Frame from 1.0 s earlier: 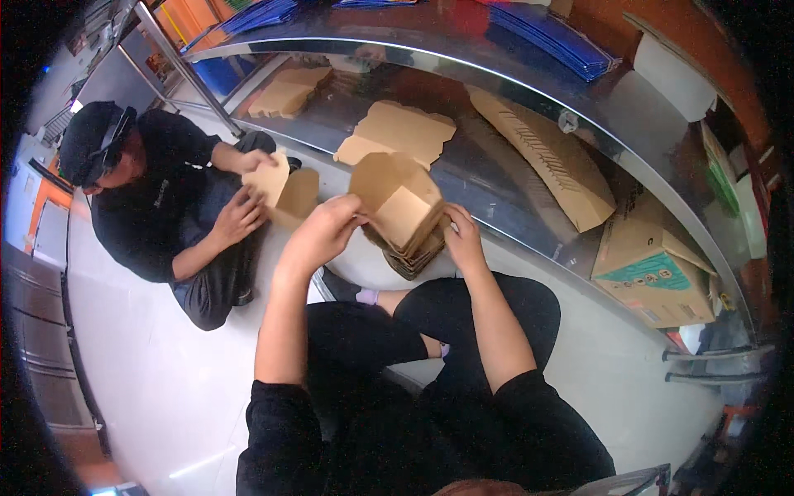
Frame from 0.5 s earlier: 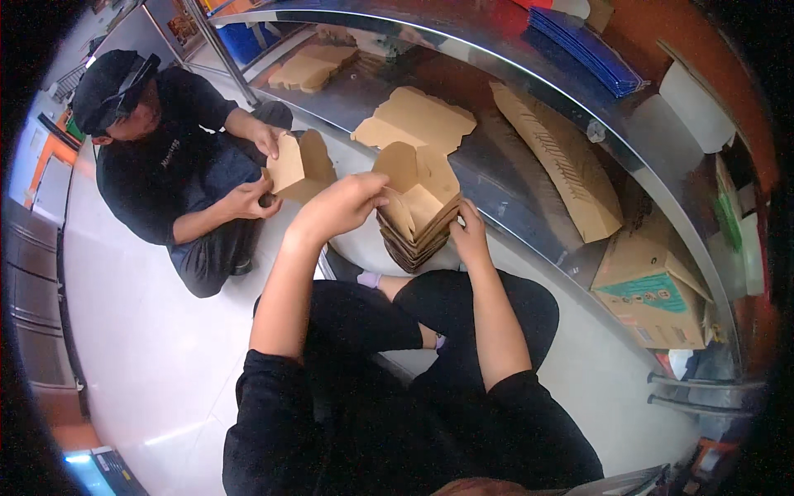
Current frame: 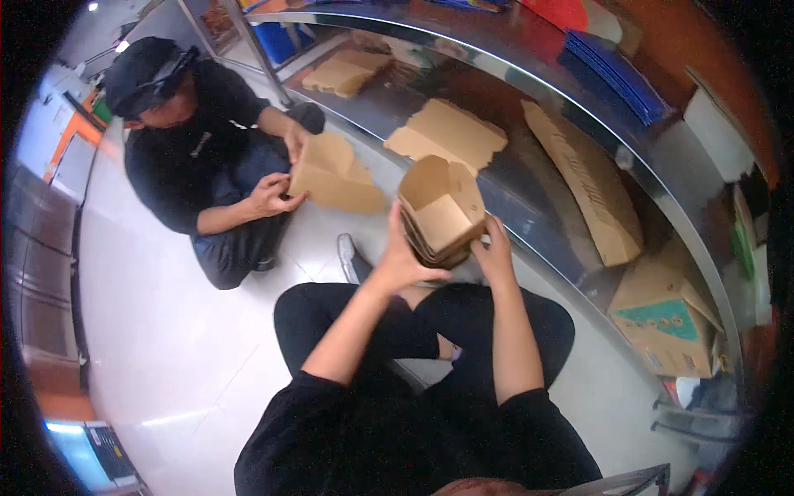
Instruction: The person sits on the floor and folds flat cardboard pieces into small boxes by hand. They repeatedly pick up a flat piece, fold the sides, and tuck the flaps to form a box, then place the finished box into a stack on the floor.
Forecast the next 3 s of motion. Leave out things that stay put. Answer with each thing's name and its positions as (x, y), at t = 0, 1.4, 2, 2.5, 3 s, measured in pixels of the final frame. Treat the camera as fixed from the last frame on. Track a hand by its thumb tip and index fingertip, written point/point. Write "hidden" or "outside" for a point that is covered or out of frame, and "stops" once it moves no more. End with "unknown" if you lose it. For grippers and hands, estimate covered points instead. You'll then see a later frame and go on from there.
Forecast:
folded brown cardboard box: (440, 202) (441, 210) (430, 209) (443, 214) (464, 208)
stack of nested cardboard boxes: (440, 223) (426, 235) (436, 226) (441, 229) (443, 232)
left hand: (447, 271)/(392, 199) (417, 265)/(405, 192) (411, 268)/(405, 191) (411, 267)/(409, 191) (413, 242)/(404, 192)
right hand: (477, 240)/(481, 216) (473, 245)/(472, 223) (465, 249)/(464, 226) (457, 254)/(470, 214) (452, 254)/(499, 196)

